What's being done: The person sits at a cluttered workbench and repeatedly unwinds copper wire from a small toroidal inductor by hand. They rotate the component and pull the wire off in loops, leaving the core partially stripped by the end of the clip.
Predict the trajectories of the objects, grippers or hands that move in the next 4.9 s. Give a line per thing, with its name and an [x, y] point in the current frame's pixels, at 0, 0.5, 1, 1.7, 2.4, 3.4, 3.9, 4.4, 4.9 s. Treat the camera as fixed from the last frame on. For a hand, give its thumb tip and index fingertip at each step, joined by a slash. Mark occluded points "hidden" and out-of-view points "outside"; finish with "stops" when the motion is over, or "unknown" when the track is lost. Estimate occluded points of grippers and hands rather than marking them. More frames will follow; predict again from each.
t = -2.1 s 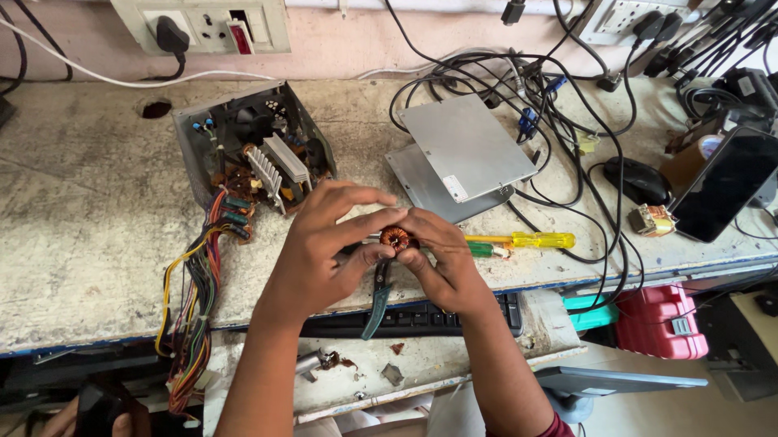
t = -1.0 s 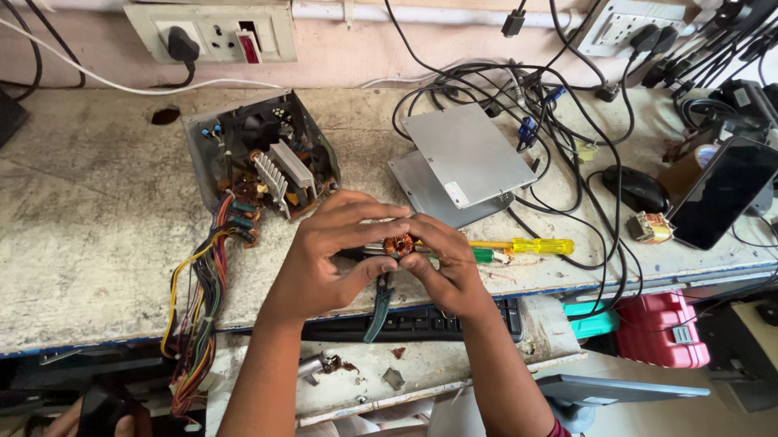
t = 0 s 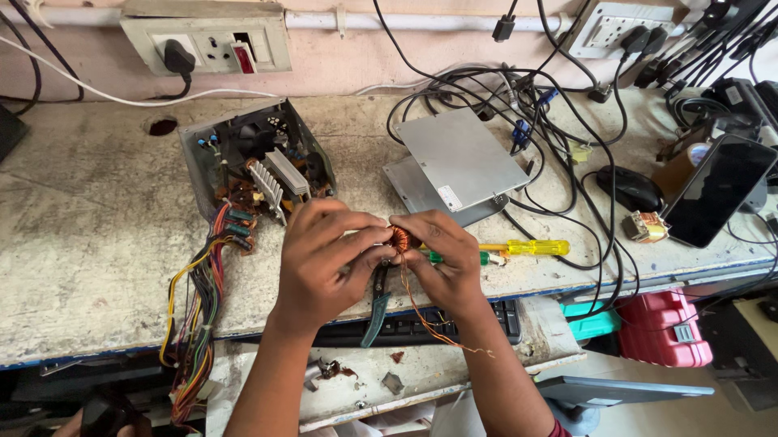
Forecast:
copper-wound toroidal inductor: [400, 239] [399, 235] [404, 242] [411, 248] [417, 242] [437, 221] [417, 238] [415, 236] [406, 237]
left hand: [393, 247]/[385, 232] [383, 237]/[378, 233] [388, 242]/[383, 236] [391, 244]/[387, 232] [419, 256]/[404, 262] [425, 269]/[409, 272] [413, 252]/[408, 231] [419, 262]/[408, 211] [410, 258]/[411, 222]
right hand: [392, 252]/[396, 215] [402, 239]/[408, 220] [399, 261]/[406, 207] [400, 266]/[403, 231] [415, 249]/[423, 230] [440, 235]/[444, 204] [419, 250]/[419, 220] [423, 242]/[413, 214] [419, 244]/[407, 223]

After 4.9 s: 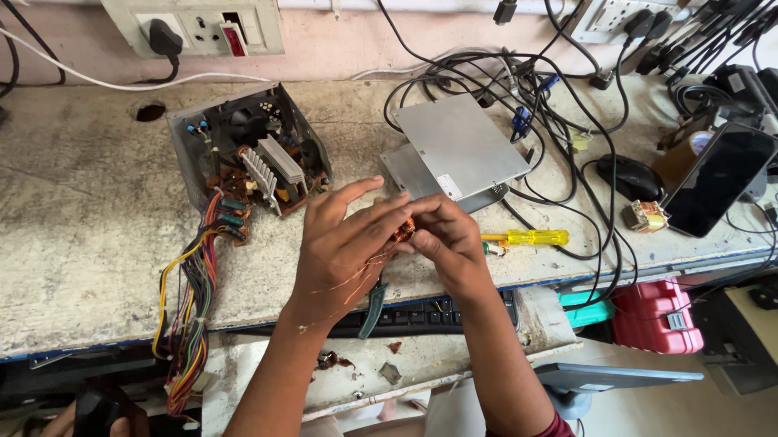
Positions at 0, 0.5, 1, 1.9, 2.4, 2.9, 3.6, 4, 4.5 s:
left hand: [408, 249]/[410, 212] [409, 243]/[401, 210] [413, 248]/[399, 225] [391, 228]/[390, 213] [394, 228]/[386, 210] [405, 238]/[398, 202] [394, 222]/[401, 202] [408, 240]/[402, 200] [402, 251]/[397, 215]
right hand: [418, 235]/[405, 213] [415, 226]/[408, 210] [412, 235]/[404, 212] [421, 249]/[421, 206] [432, 229]/[413, 206] [421, 232]/[411, 207] [427, 226]/[408, 208] [422, 224]/[407, 217] [413, 216]/[412, 210]

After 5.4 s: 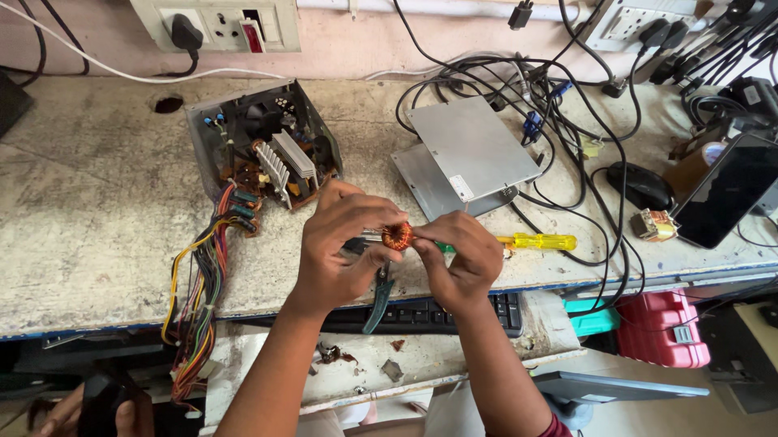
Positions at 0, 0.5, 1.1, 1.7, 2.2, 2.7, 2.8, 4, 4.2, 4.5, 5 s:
copper-wound toroidal inductor: [396, 235] [401, 240] [391, 221] [404, 228] [401, 226] [398, 220] [390, 216] [387, 213] [395, 219] [401, 219] [391, 214]
left hand: [410, 258]/[401, 219] [412, 269]/[409, 228] [403, 238]/[393, 205] [415, 251]/[410, 209] [415, 247]/[406, 210] [410, 243]/[403, 202] [404, 241]/[395, 199] [398, 234]/[388, 197] [406, 239]/[394, 206] [414, 239]/[398, 209] [401, 235]/[390, 205]

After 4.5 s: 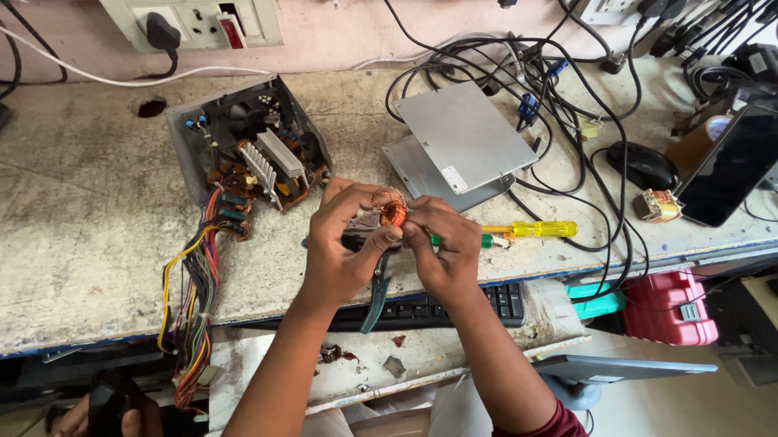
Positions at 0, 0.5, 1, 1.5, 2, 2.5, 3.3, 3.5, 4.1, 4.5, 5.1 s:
copper-wound toroidal inductor: [393, 212] [383, 208] [375, 209] [391, 223] [385, 228] [386, 228] [392, 223] [394, 223] [390, 222] [400, 229] [393, 232]
left hand: [406, 233]/[389, 203] [392, 230]/[381, 199] [382, 226]/[371, 199] [398, 239]/[394, 210] [402, 244]/[385, 216] [399, 246]/[390, 213] [409, 236]/[391, 230] [399, 222]/[389, 218] [393, 227]/[385, 217] [402, 236]/[403, 218] [400, 238]/[394, 223]
right hand: [403, 221]/[407, 227] [403, 220]/[398, 215] [399, 221]/[408, 223] [407, 230]/[415, 194] [403, 228]/[404, 219] [398, 229]/[410, 222] [401, 222]/[399, 212] [405, 213]/[407, 210] [404, 222]/[411, 204] [462, 201]/[451, 201] [464, 207]/[451, 211]

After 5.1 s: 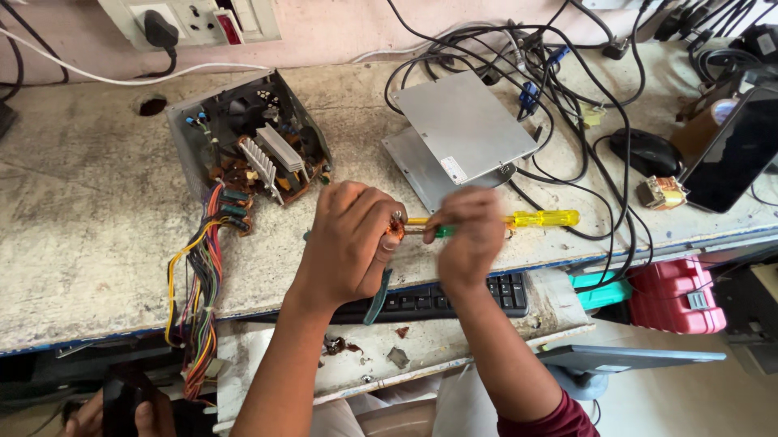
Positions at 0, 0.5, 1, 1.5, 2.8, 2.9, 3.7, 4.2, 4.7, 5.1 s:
copper-wound toroidal inductor: [396, 227] [392, 223] [399, 228] [405, 227] [384, 224] [361, 211] [312, 183] [361, 185] [394, 210] [375, 221]
left hand: [403, 232]/[397, 218] [399, 226]/[395, 211] [404, 237]/[400, 217] [413, 237]/[406, 223] [376, 230]/[397, 210] [346, 219]/[378, 197] [291, 196]/[328, 171] [357, 195]/[371, 168] [400, 237]/[401, 199] [385, 244]/[388, 215]
right hand: [467, 201]/[454, 205] [421, 213]/[425, 220] [419, 221]/[428, 221] [435, 215]/[433, 224] [486, 197]/[470, 200] [503, 205]/[481, 209] [439, 272]/[400, 293] [418, 233]/[417, 239] [415, 212]/[417, 207] [390, 227]/[390, 214]

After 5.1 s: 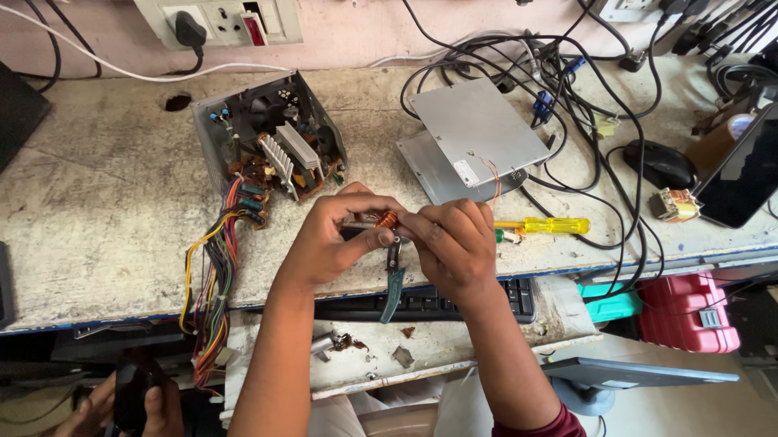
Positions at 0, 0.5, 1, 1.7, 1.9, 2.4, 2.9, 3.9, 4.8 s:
copper-wound toroidal inductor: [388, 220] [382, 212] [389, 221] [402, 229] [397, 225] [393, 234] [385, 216] [402, 223] [403, 222]
left hand: [398, 242]/[401, 215] [387, 230]/[396, 199] [406, 254]/[397, 202] [419, 256]/[408, 216] [411, 255]/[400, 211] [403, 265]/[398, 224] [401, 248]/[385, 201] [416, 254]/[403, 211] [421, 242]/[417, 205]
right hand: [402, 226]/[403, 213] [397, 229]/[404, 222] [405, 231]/[408, 225] [420, 231]/[416, 227] [411, 231]/[411, 219] [416, 235]/[412, 229] [407, 233]/[413, 218] [416, 227]/[418, 225] [419, 224]/[422, 220]

